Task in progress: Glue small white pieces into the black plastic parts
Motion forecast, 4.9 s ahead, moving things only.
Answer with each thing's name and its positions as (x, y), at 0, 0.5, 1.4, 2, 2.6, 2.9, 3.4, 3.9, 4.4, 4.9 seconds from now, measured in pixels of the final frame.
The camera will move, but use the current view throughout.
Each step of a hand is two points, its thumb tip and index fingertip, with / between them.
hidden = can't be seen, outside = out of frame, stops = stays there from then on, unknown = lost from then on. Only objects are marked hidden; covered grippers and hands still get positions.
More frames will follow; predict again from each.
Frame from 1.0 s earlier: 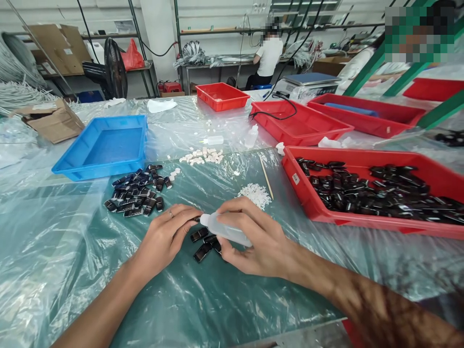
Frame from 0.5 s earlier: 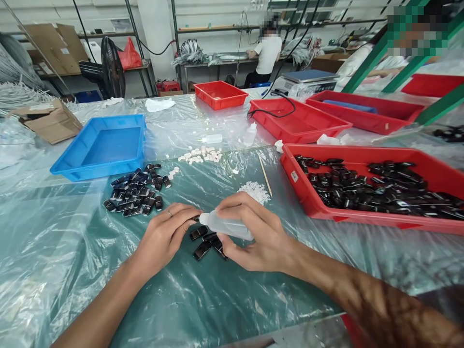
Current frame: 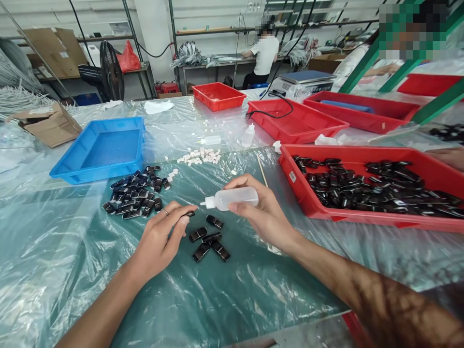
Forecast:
translucent glue bottle: (232, 199) (230, 201) (230, 200) (226, 217) (225, 227) (226, 229) (227, 225) (226, 186) (217, 192) (217, 192)
black plastic part: (189, 214) (192, 223) (181, 212) (188, 219) (191, 219) (193, 222) (192, 220) (189, 217) (188, 212) (176, 206)
left hand: (186, 217)/(199, 209) (195, 221)/(202, 219) (178, 213)/(185, 213) (188, 219)/(194, 217) (192, 221)/(195, 218) (193, 221)/(198, 220) (192, 221)/(197, 218) (191, 218)/(194, 215) (190, 216)/(192, 212) (180, 209)/(181, 208)
right hand: (222, 206)/(226, 195) (220, 209)/(225, 197) (221, 208)/(225, 197) (218, 226)/(218, 212) (223, 229)/(215, 229) (223, 231)/(216, 230) (221, 230)/(217, 225) (219, 195)/(217, 179) (234, 172)/(230, 163) (234, 170)/(227, 173)

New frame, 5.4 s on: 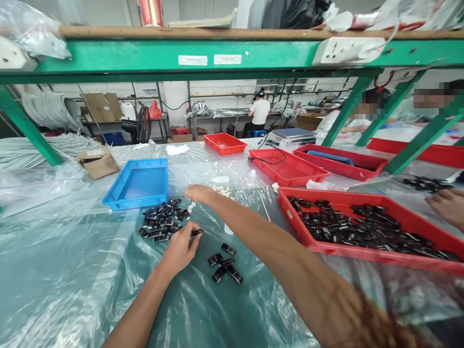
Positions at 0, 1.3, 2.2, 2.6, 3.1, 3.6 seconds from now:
black plastic part: (196, 232) (216, 241) (216, 246) (208, 241) (201, 247) (204, 245)
left hand: (199, 233)/(200, 234) (218, 242)/(219, 242) (221, 244)/(218, 251) (217, 237)/(211, 241) (215, 245)/(204, 239) (218, 242)/(206, 237)
right hand: (175, 193)/(179, 190) (221, 241)/(224, 242) (223, 246)/(223, 249) (243, 219)/(236, 215) (254, 226)/(250, 229) (258, 225)/(257, 230)

